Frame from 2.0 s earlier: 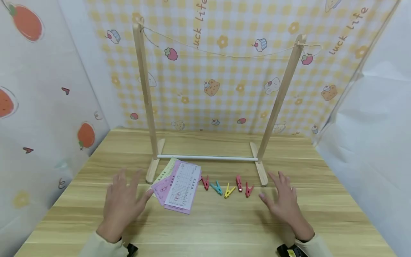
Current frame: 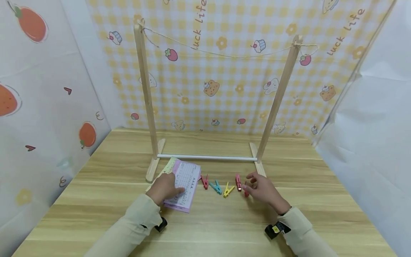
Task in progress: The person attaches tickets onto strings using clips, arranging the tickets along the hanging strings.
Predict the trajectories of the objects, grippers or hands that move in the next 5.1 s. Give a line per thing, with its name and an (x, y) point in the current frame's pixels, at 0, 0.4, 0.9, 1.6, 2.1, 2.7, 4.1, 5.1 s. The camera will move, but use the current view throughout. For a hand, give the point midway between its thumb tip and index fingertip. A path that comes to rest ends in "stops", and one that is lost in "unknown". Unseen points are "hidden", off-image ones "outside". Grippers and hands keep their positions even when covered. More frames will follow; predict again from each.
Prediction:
white paper ticket: (185, 184) (185, 185) (184, 185) (185, 183) (184, 178) (183, 167) (181, 140) (180, 125)
red plastic clip: (247, 191) (246, 188) (247, 185) (247, 183) (248, 180) (246, 170) (238, 147) (232, 134)
left hand: (176, 190) (176, 192) (175, 191) (173, 179) (173, 173) (172, 166) (167, 142) (166, 127)
right hand: (243, 184) (239, 186) (240, 189) (241, 185) (241, 181) (240, 171) (231, 147) (226, 131)

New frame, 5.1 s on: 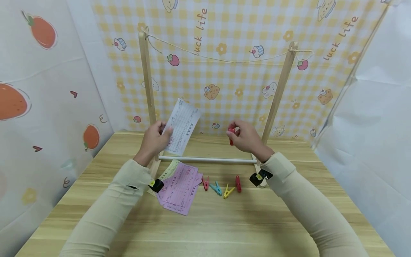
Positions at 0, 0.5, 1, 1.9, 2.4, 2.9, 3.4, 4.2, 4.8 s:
white paper ticket: (181, 127) (180, 122) (179, 116) (178, 103) (177, 96) (174, 88) (170, 82) (166, 76) (165, 76)
red plastic clip: (232, 135) (228, 127) (223, 118) (208, 95) (201, 84) (197, 71) (194, 56) (187, 43) (181, 42)
left hand: (168, 129) (167, 122) (166, 117) (164, 106) (164, 98) (162, 92) (157, 85) (152, 79) (151, 79)
right hand: (225, 132) (223, 123) (218, 114) (202, 92) (199, 79) (197, 64) (195, 46) (191, 39) (188, 38)

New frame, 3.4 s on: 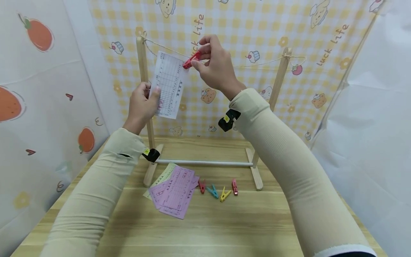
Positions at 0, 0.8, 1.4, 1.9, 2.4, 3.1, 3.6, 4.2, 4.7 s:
red plastic clip: (191, 60) (184, 48) (178, 47) (177, 42) (173, 46) (172, 50) stops
left hand: (154, 88) (150, 82) (148, 82) (148, 82) (148, 81) (147, 81) (147, 82) (147, 83) (147, 88)
right hand: (192, 51) (189, 43) (185, 42) (182, 33) (178, 37) (173, 43) (169, 43) (175, 49) (194, 57)

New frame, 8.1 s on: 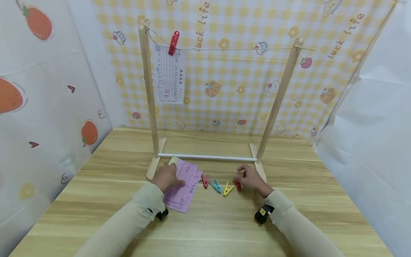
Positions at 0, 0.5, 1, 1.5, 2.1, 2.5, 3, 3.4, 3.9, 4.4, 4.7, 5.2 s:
pink paper ticket: (182, 185) (184, 185) (184, 185) (183, 185) (184, 184) (185, 183) (184, 177) (185, 172) (187, 165) (192, 158) (195, 152) (196, 146)
red plastic clip: (238, 185) (240, 186) (240, 186) (240, 186) (241, 185) (241, 184) (241, 183) (239, 180) (237, 179) (236, 174) (235, 171) (233, 163)
left hand: (177, 180) (177, 185) (177, 184) (177, 185) (176, 180) (176, 177) (175, 174) (178, 167) (182, 163) (186, 157) (188, 151) (189, 143)
right hand: (235, 175) (233, 180) (234, 180) (233, 180) (233, 180) (234, 181) (235, 179) (234, 177) (232, 176) (231, 171) (230, 166) (228, 159)

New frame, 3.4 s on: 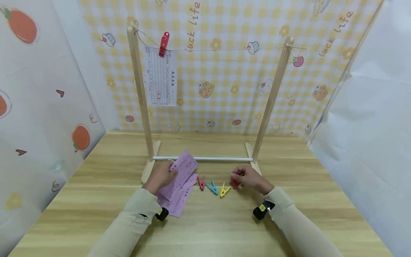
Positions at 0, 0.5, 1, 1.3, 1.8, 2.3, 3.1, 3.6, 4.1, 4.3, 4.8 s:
pink paper ticket: (180, 174) (181, 167) (186, 160) (189, 154) (191, 148) (191, 139) (192, 127) (191, 123) (190, 117) (189, 117) (189, 110)
red plastic clip: (234, 181) (232, 180) (232, 175) (230, 171) (228, 164) (226, 155) (224, 135) (223, 124) (221, 116) (219, 111) (216, 99)
left hand: (173, 170) (177, 166) (181, 159) (182, 154) (183, 145) (183, 138) (184, 127) (183, 120) (181, 115) (181, 114) (181, 110)
right hand: (230, 178) (228, 176) (227, 171) (226, 167) (223, 160) (221, 148) (220, 131) (220, 121) (217, 112) (216, 107) (213, 94)

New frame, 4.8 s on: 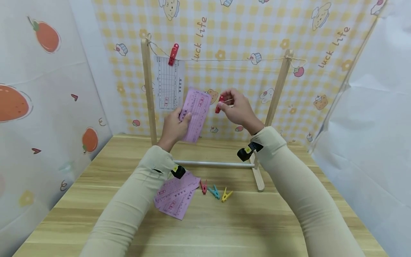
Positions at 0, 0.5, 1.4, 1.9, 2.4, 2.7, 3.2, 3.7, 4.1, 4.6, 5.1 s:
pink paper ticket: (195, 115) (197, 109) (196, 97) (196, 92) (197, 89) (196, 89) (194, 88) stops
red plastic clip: (220, 104) (218, 93) (214, 76) (212, 68) (207, 58) (202, 53) (198, 55) (197, 58) stops
left hand: (187, 114) (189, 107) (188, 96) (189, 91) (189, 89) (189, 89) (187, 89) (186, 88) stops
right hand: (217, 100) (215, 87) (212, 69) (212, 61) (206, 49) (201, 45) (197, 44) (195, 48) (195, 48) (194, 50) (193, 51)

